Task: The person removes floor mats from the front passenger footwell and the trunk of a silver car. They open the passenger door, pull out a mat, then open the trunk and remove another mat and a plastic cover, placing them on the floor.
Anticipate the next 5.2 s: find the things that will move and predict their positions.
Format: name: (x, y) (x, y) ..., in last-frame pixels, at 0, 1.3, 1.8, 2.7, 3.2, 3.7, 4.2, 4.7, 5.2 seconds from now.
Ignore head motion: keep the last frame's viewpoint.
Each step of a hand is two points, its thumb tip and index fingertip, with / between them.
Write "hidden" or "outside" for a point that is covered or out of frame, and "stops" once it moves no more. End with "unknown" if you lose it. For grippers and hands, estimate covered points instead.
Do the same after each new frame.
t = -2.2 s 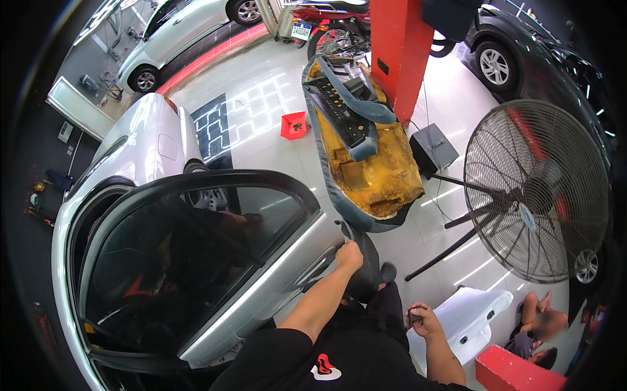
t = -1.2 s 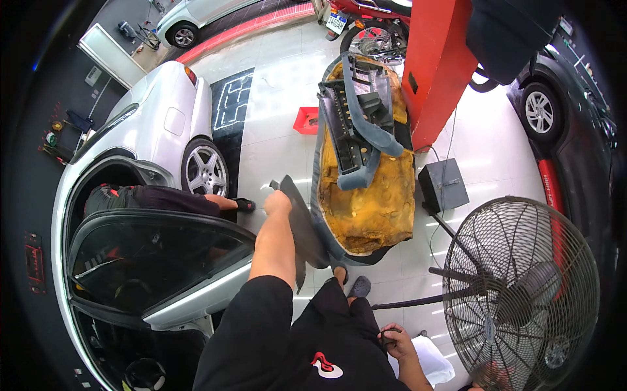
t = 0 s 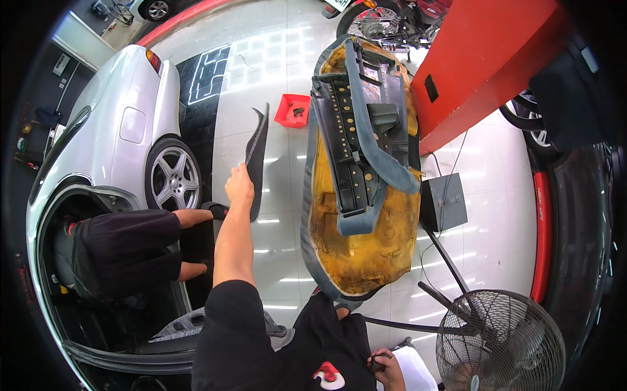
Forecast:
black rubber floor mat: (257, 161) (195, 120) (233, 122) stops
small black plastic piece: (377, 365) (374, 357) (389, 307) (355, 288) (334, 290) (319, 308) (301, 292) (277, 238) (260, 199)
silver rear car door: (152, 352) (152, 352) (152, 352) (152, 352) (165, 369) (148, 349) (126, 298) (113, 289) (110, 290)
left hand: (241, 176)/(240, 168) (226, 127)/(228, 114) (414, 265)/(414, 257) (239, 373)/(200, 371) (204, 348)/(185, 339) (183, 302)/(164, 290) (133, 235)/(110, 227) (119, 217)/(101, 212) (136, 212)/(120, 201)
right hand: (377, 358)/(378, 354) (370, 348)/(368, 344) (396, 299)/(395, 294) (343, 279)/(337, 275) (324, 285)/(318, 281) (308, 303)/(305, 298) (292, 285)/(290, 282) (271, 230)/(269, 229) (255, 188)/(255, 191)

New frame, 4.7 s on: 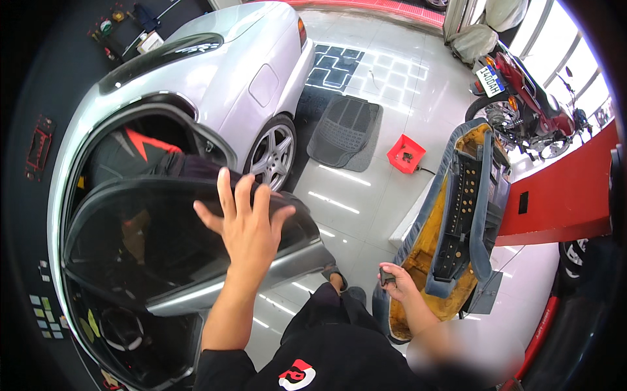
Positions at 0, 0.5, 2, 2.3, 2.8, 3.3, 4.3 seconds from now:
small black plastic piece: (387, 277) (388, 238) hidden hidden hidden hidden hidden
silver rear car door: (191, 254) (189, 253) (247, 271) (235, 264) (195, 258) stops
left hand: (289, 210)/(268, 193) (317, 216)/(297, 192) (303, 244)/(293, 230) (296, 233)/(295, 218) (392, 213)/(379, 197) (319, 346)/(316, 348) (322, 378)/(325, 380)
right hand: (386, 269)/(382, 266) (387, 227)/(383, 228) (417, 164)/(417, 171) (394, 213)/(393, 212) (371, 208)/(383, 214) (375, 242)/(376, 240) (267, 314)/(268, 311)

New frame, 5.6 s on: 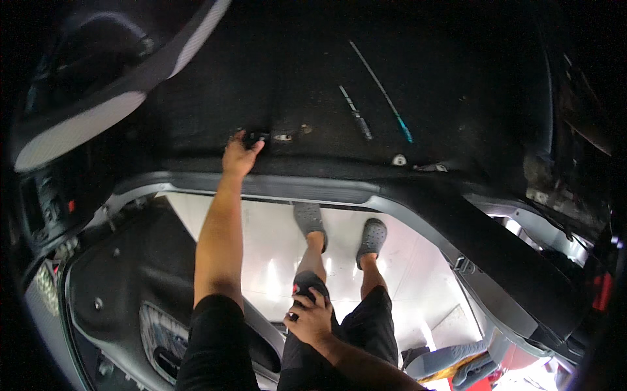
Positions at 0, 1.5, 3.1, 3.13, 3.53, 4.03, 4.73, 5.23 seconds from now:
left hand: (263, 144)/(242, 133) (248, 135)/(245, 137) (290, 222)/(282, 215) (285, 219)/(278, 212) (282, 223)/(274, 212) (321, 209)/(325, 179) (323, 191)/(330, 173) (323, 193)/(332, 174)
right hand: (291, 318)/(293, 314) (289, 314)/(293, 311) (291, 321)/(292, 312) (293, 322)/(293, 312) (367, 311)/(368, 303) (360, 213)/(361, 193) (371, 187)/(366, 174) (373, 193)/(366, 171)

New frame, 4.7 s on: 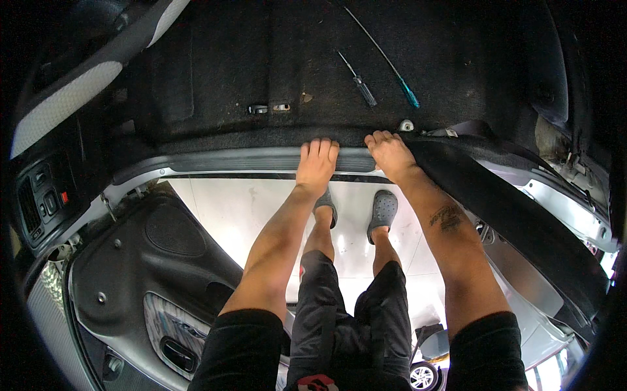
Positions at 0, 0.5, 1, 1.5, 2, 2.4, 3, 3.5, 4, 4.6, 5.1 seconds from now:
left hand: (328, 162)/(334, 142) (328, 164)/(337, 142) (340, 166)/(352, 143) (338, 162)/(352, 146) (345, 150)/(348, 150) (345, 152)/(349, 150) (345, 158)/(352, 152) (347, 156)/(350, 149) (285, 168)/(280, 146) (323, 264)/(311, 254) (323, 275)/(312, 267)
right hand: (378, 154)/(372, 141) (381, 161)/(372, 138) (383, 152)/(373, 141) (387, 156)/(371, 140) (381, 159)/(369, 143) (383, 163)/(366, 144) (365, 147)/(368, 144) (378, 161)/(368, 148) (375, 163)/(364, 145) (390, 155)/(380, 130) (387, 158)/(376, 139)

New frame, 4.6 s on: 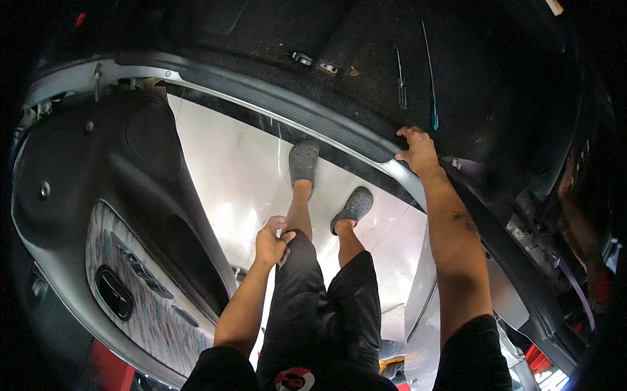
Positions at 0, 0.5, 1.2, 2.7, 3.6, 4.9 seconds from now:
left hand: (292, 235)/(282, 220) (292, 245)/(281, 234) (291, 245)/(285, 229) outside outside outside
right hand: (400, 158)/(401, 133) (395, 159)/(394, 138) (368, 195)/(378, 172) (313, 346)/(317, 341) outside (445, 382)/(455, 375)

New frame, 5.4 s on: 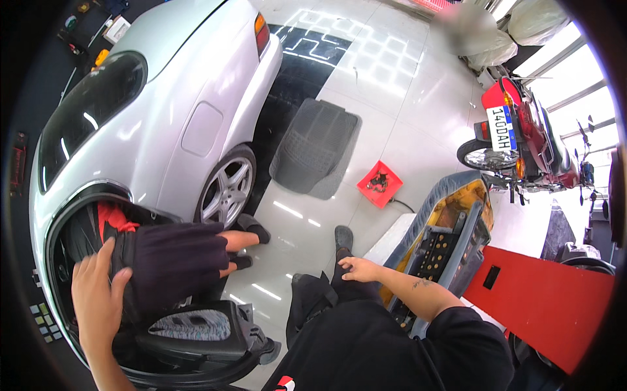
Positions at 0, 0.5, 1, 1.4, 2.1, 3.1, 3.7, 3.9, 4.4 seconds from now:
silver trunk lid: (171, 27) (171, 27) (171, 27) (171, 27) (171, 27) (167, 29) (155, 58) (159, 72) (154, 51)
left hand: (124, 275)/(107, 243) (257, 201)/(252, 196) (285, 90)/(281, 90) (315, 54)/(313, 56) (298, 5)/(296, 10) (197, 20)/(201, 30) (224, 24)/(229, 32) (228, 33)/(232, 35) (242, 27)/(239, 37)
right hand: (343, 279)/(340, 263) (379, 198)/(385, 187) (390, 153)/(397, 151) (390, 124)/(397, 124) (345, 18)/(346, 17) outside outside (227, 2)/(225, 4) (167, 31)/(175, 38)

